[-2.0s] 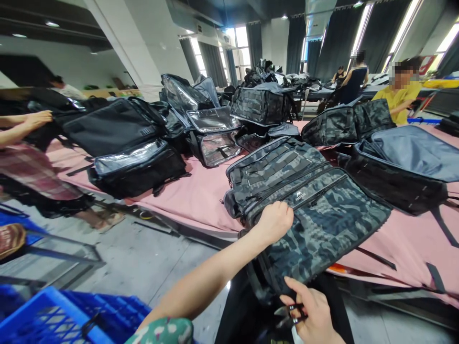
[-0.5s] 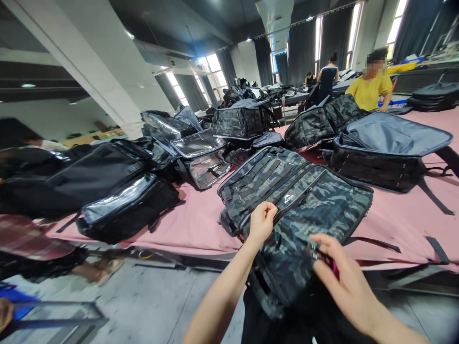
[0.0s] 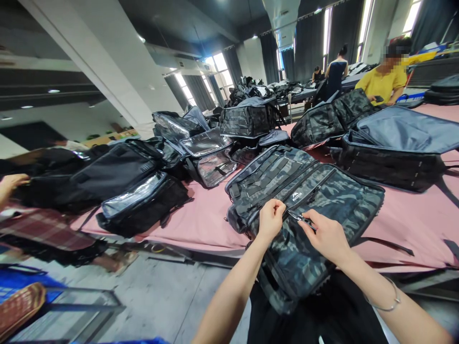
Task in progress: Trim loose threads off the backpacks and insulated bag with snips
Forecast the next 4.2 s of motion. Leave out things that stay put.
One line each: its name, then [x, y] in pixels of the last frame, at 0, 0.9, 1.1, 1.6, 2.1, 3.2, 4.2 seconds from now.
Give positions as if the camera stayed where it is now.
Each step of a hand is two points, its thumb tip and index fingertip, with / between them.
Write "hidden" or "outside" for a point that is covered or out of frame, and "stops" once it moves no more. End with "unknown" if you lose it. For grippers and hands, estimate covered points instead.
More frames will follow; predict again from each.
camouflage backpack with black mesh back: [301, 212] [300, 218] [299, 219] [302, 218] [303, 211] [285, 215] [271, 199]
black thread snips with pink trim: [301, 219] [343, 215] [346, 215] [344, 210] [339, 218] [333, 230] [312, 196]
left hand: [282, 206]/[283, 210] [321, 206]/[312, 203] [315, 198]/[313, 199] [253, 258]/[250, 265] [251, 249]/[255, 259] [252, 235]/[256, 230] [236, 232]/[229, 224]
right hand: [302, 221]/[303, 219] [348, 209]/[343, 207] [351, 209]/[346, 208] [348, 210]/[342, 209] [339, 217]/[336, 218] [333, 233]/[333, 230] [303, 198]/[308, 191]

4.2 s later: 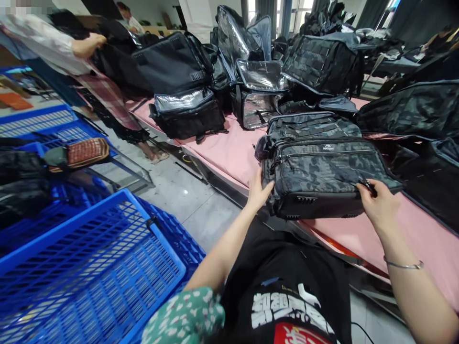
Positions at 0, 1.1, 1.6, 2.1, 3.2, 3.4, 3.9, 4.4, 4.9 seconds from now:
camouflage backpack with black mesh back: [323, 167] [323, 161] [324, 165] [316, 165] [292, 157] [278, 147] [336, 139] [349, 168] [345, 178]
black thread snips with pink trim: [369, 187] [318, 233] [318, 248] [343, 260] [402, 286] [403, 288] [376, 280] [371, 257] [365, 228]
left hand: [274, 180]/[267, 169] [290, 217]/[289, 219] [278, 227]/[275, 226] [272, 215]/[270, 217] [265, 198]/[273, 200] [255, 180]/[261, 181] [318, 161]/[304, 151] [316, 207]/[322, 190] [321, 217]/[326, 205]
right hand: [359, 184]/[364, 180] [312, 232]/[311, 234] [310, 244]/[310, 246] [337, 257]/[333, 259] [390, 275]/[386, 283] [389, 276]/[383, 283] [369, 272]/[363, 276] unknown

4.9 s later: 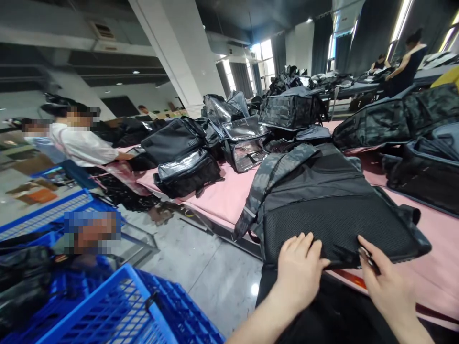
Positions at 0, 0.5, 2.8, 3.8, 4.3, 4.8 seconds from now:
camouflage backpack with black mesh back: [330, 205] [326, 219] [317, 236] [309, 231] [306, 234] [317, 232]
black thread snips with pink trim: [369, 258] [366, 288] hidden [275, 206] [328, 191] [328, 201]
left hand: [319, 255]/[321, 239] [299, 213]/[296, 214] [269, 197]/[270, 198] [261, 199]/[262, 202] [271, 198]/[272, 203] [300, 204]/[301, 206]
right hand: [364, 258]/[362, 239] [360, 288]/[356, 266] unknown

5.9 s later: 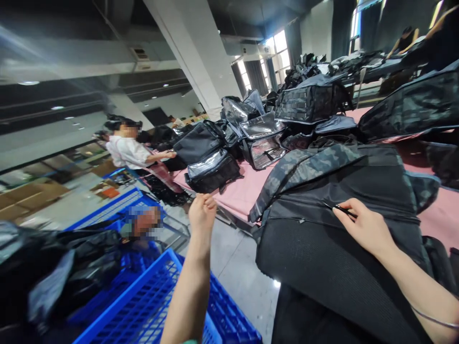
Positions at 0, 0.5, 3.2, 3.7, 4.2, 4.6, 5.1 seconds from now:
camouflage backpack with black mesh back: [344, 225] [344, 225] [344, 225] [351, 223] [391, 227] [394, 232] [395, 232]
black thread snips with pink trim: [339, 209] [344, 215] hidden hidden hidden [355, 283] [355, 284]

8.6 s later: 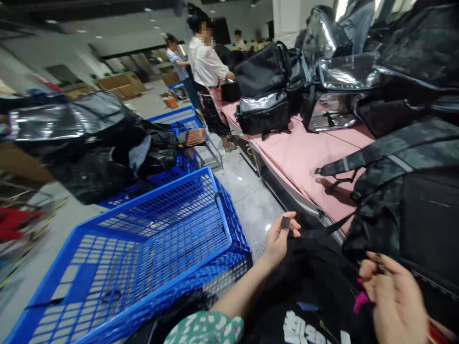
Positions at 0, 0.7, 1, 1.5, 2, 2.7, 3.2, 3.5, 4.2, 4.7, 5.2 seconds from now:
camouflage backpack with black mesh back: [412, 205] outside outside outside outside outside outside outside outside outside [412, 218]
black thread snips with pink trim: [379, 268] [361, 286] [364, 297] [359, 301] [360, 302] [364, 308] [373, 301] [373, 301] [371, 318] outside outside
left hand: [290, 220]/[294, 214] [339, 279]/[338, 281] [333, 262]/[330, 261] [337, 271]/[334, 273] [339, 273]/[337, 272] [340, 281]/[339, 280] [353, 294]/[352, 297] [349, 294]/[346, 297] [342, 284]/[339, 288] [406, 291]/[448, 275] [326, 177]/[333, 169]
right hand: [380, 281]/[376, 257] [349, 279]/[344, 288] [363, 300]/[362, 288] [355, 304]/[358, 289] [361, 309]/[358, 294] [364, 313]/[360, 298] [362, 290]/[355, 301] [364, 292]/[356, 289] [367, 316]/[366, 302] outside outside

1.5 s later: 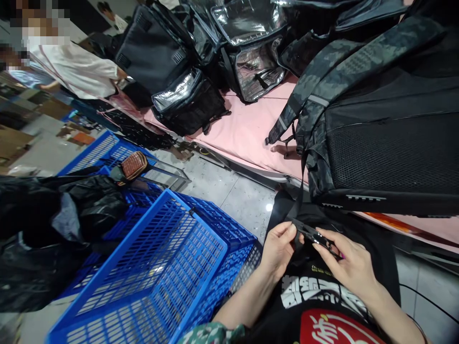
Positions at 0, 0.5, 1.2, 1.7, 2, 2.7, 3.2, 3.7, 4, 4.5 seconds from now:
camouflage backpack with black mesh back: [382, 127] [381, 127] [385, 125] [397, 125] [397, 125] [387, 126] [455, 143] [342, 147] [356, 154] [359, 144]
black thread snips with pink trim: [321, 241] [322, 241] [325, 244] [331, 234] [332, 234] [332, 249] [410, 273] outside [412, 242] [395, 245]
left hand: [297, 228]/[299, 228] [299, 228]/[301, 227] [302, 234]/[305, 232] [314, 239]/[317, 240] [313, 240]/[314, 242] [307, 235]/[307, 238] [346, 215]/[362, 190] [258, 146]/[261, 134] [345, 186]/[354, 168] [405, 174]/[425, 176]
right hand: [320, 245]/[318, 232] [324, 246]/[319, 236] [327, 249]/[320, 239] [320, 231]/[321, 241] [322, 232]/[319, 231] [330, 249]/[326, 239] [405, 272]/[389, 257] outside [393, 229]/[397, 227] [370, 232]/[379, 234]

